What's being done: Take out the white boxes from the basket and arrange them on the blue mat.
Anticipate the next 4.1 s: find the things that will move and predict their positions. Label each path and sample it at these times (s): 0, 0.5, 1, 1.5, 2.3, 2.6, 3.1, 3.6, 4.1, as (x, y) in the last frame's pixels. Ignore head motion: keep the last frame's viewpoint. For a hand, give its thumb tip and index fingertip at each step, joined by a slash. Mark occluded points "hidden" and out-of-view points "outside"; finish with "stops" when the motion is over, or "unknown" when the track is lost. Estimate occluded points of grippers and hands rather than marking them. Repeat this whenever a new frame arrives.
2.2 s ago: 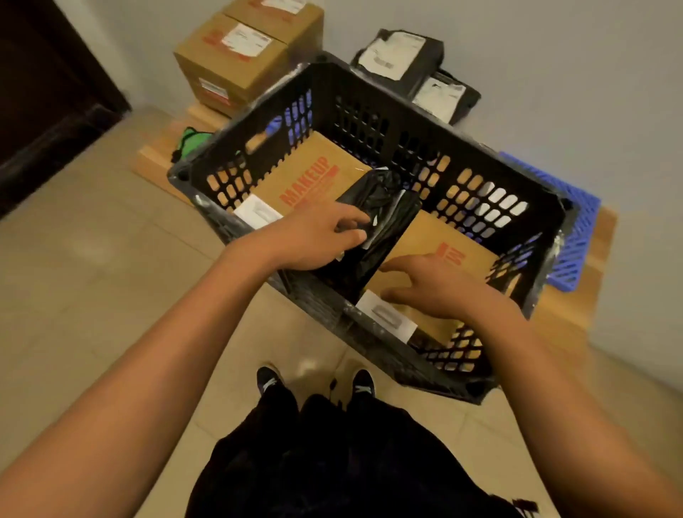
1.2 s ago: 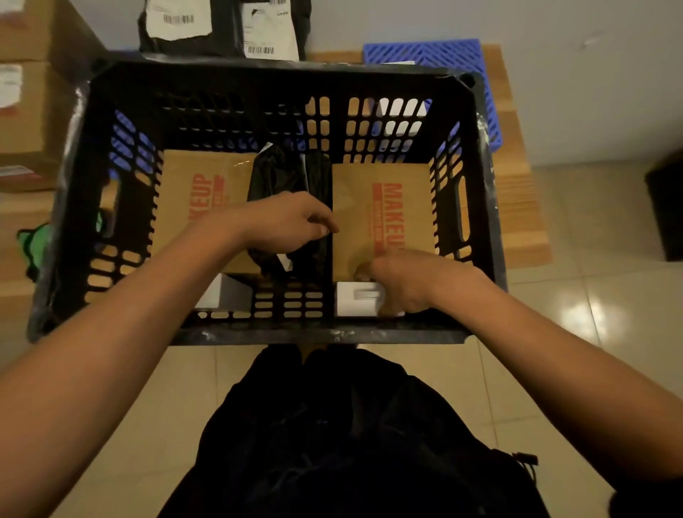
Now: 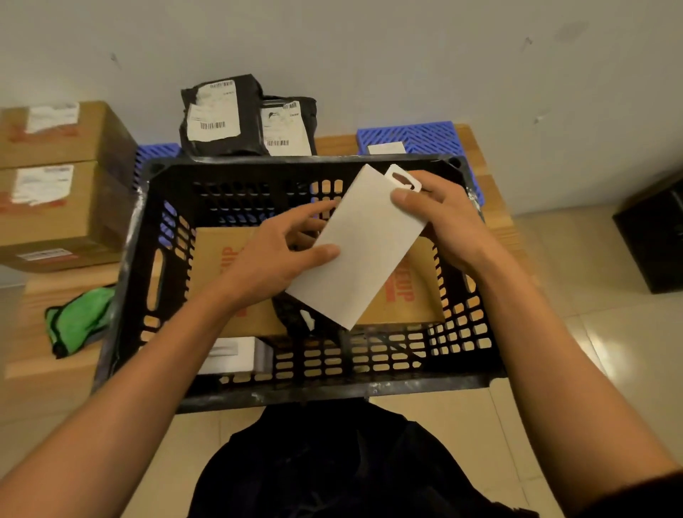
white box with hang tab: (357, 246) (337, 198) (368, 185) (370, 179) (386, 178) (393, 174) (362, 191) (366, 227) (501, 254)
left hand: (336, 245)/(335, 199) (310, 203)/(294, 168) (358, 215)/(353, 186) (388, 210)/(368, 172) (352, 210)/(346, 175) (391, 216)/(380, 183) (381, 216)/(340, 199) (341, 255)/(322, 220) (449, 277)/(445, 216)
right hand: (393, 192)/(386, 186) (367, 208)/(367, 185) (389, 192)/(395, 173) (405, 207)/(396, 176) (408, 203)/(414, 164) (409, 209)/(419, 159) (399, 233)/(391, 192) (395, 256)/(410, 197) (524, 295)/(566, 232)

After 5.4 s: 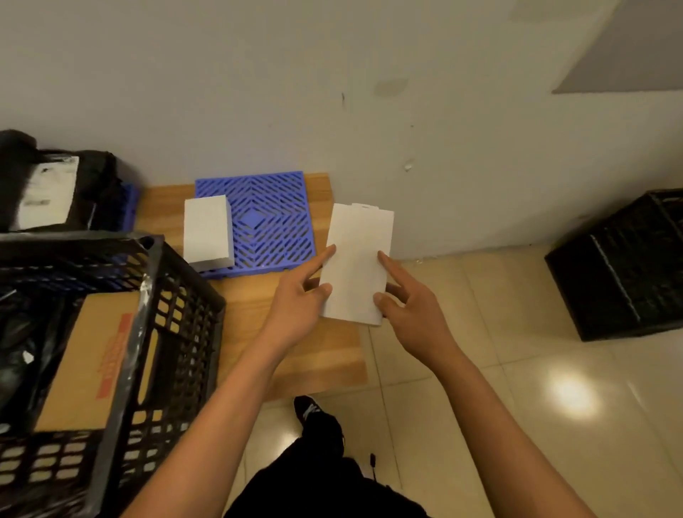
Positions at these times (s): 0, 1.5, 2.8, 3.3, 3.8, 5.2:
white box with hang tab: (356, 263) (252, 218) (245, 212) stops
left hand: (326, 281)/(333, 243) (243, 250)/(221, 235) (267, 246)/(260, 233) (272, 293)/(255, 275) (22, 467)/outside outside
right hand: (377, 294)/(380, 252) (268, 230)/(262, 213) (311, 234)/(301, 222) (307, 265)/(294, 249) (96, 406)/(63, 387) outside

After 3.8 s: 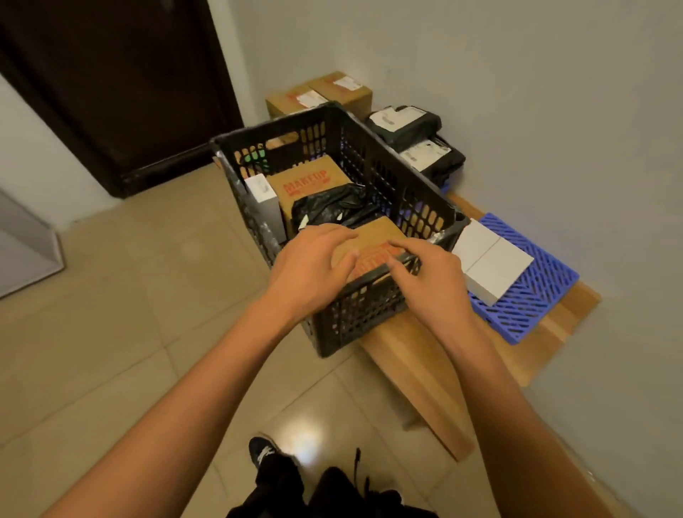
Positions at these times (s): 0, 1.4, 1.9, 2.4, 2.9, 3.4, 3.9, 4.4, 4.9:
white box with hang tab: (266, 205) (266, 205) (271, 204) (293, 182) (317, 164) (345, 162) (375, 153) stops
left hand: (356, 250)/(356, 232) (257, 140)/(269, 142) (275, 151)/(292, 156) (289, 142)/(311, 135) (304, 135)/(319, 114) (325, 131)/(337, 115) (347, 153)/(366, 128) (337, 140)/(356, 116) (337, 145)/(353, 116)
right hand: (391, 259)/(389, 238) (257, 188)/(269, 167) (257, 198)/(270, 184) (297, 164)/(312, 153) (336, 135)/(367, 124) (344, 157)/(381, 158) (373, 158)/(389, 141) (367, 162)/(393, 164) (377, 163)/(397, 156)

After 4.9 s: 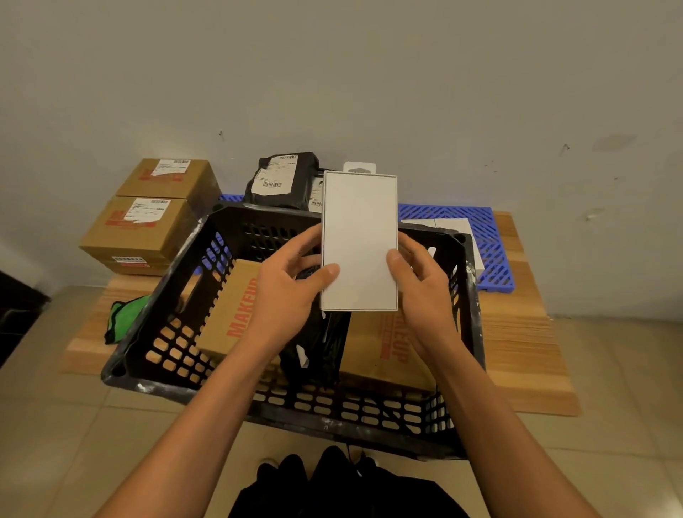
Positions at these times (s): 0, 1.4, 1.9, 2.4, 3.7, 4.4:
white box with hang tab: (360, 241) (387, 266) (650, 325) outside (558, 248) (492, 245)
left hand: (333, 266)/(324, 222) (365, 288)/(360, 239) (620, 341)/(620, 282) outside (525, 242)/(515, 232) (469, 261)/(451, 242)
right hand: (391, 252)/(397, 230) (411, 313)/(437, 278) (669, 372)/outside outside (582, 270)/(577, 242) (515, 258)/(505, 242)

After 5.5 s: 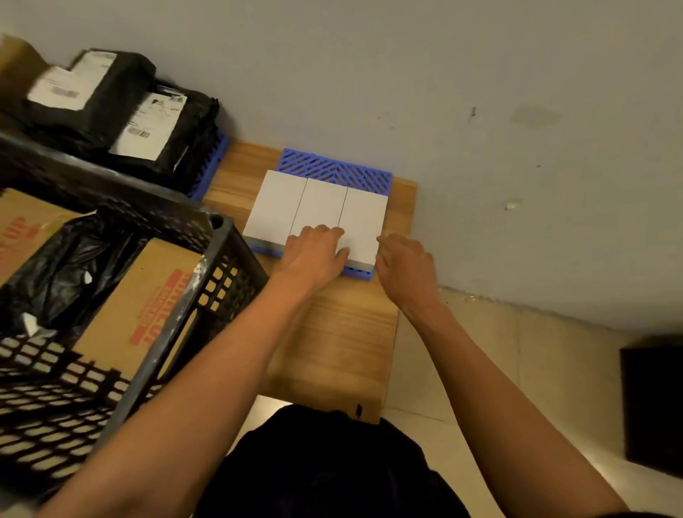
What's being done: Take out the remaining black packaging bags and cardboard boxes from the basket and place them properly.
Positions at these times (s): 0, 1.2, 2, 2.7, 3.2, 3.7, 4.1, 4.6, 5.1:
black mailer bag with torn label: (59, 272) (59, 272) (59, 272) (73, 272) (93, 276) outside outside outside outside
left hand: (345, 246)/(339, 229) outside outside (8, 261)/(42, 257) outside/(23, 270) outside/(12, 190) outside outside outside
right hand: (381, 257)/(379, 238) outside (21, 291)/(50, 262) (36, 268)/(107, 233) (71, 275)/(117, 233) outside outside outside outside

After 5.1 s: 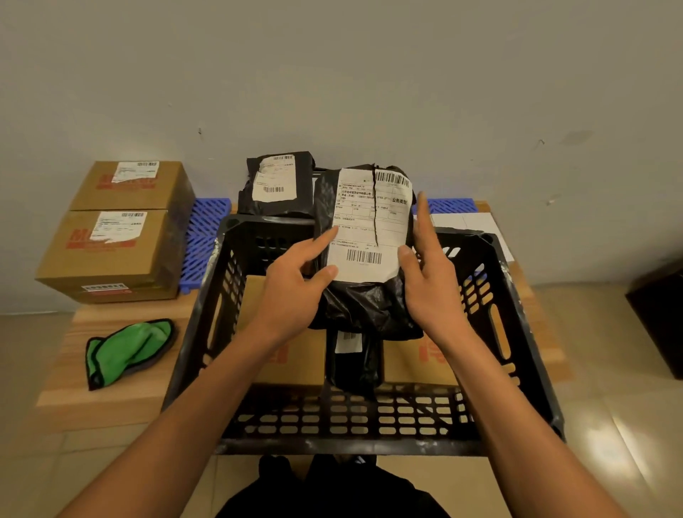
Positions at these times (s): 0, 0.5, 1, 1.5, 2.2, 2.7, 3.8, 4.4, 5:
black mailer bag with torn label: (367, 249) (387, 232) (376, 181) (350, 164) (335, 188) stops
black mailer bag with white label: (354, 360) (354, 360) (354, 360) (354, 360) (354, 360) (354, 360) (354, 360) (352, 340) (351, 332)
left hand: (329, 269)/(331, 227) (355, 251)/(355, 210) (345, 197)/(343, 165) (322, 165)/(328, 148) (317, 191)/(314, 180) (315, 196)/(312, 186) (355, 303)/(355, 294) (334, 335)/(331, 332) (324, 336)/(326, 324)
right hand: (401, 245)/(421, 193) (420, 231)/(413, 197) (402, 194)/(401, 164) (366, 170)/(367, 145) (335, 197)/(341, 173) (334, 201)/(338, 182) (380, 316)/(375, 297) (351, 325)/(358, 312) (344, 331)/(342, 297)

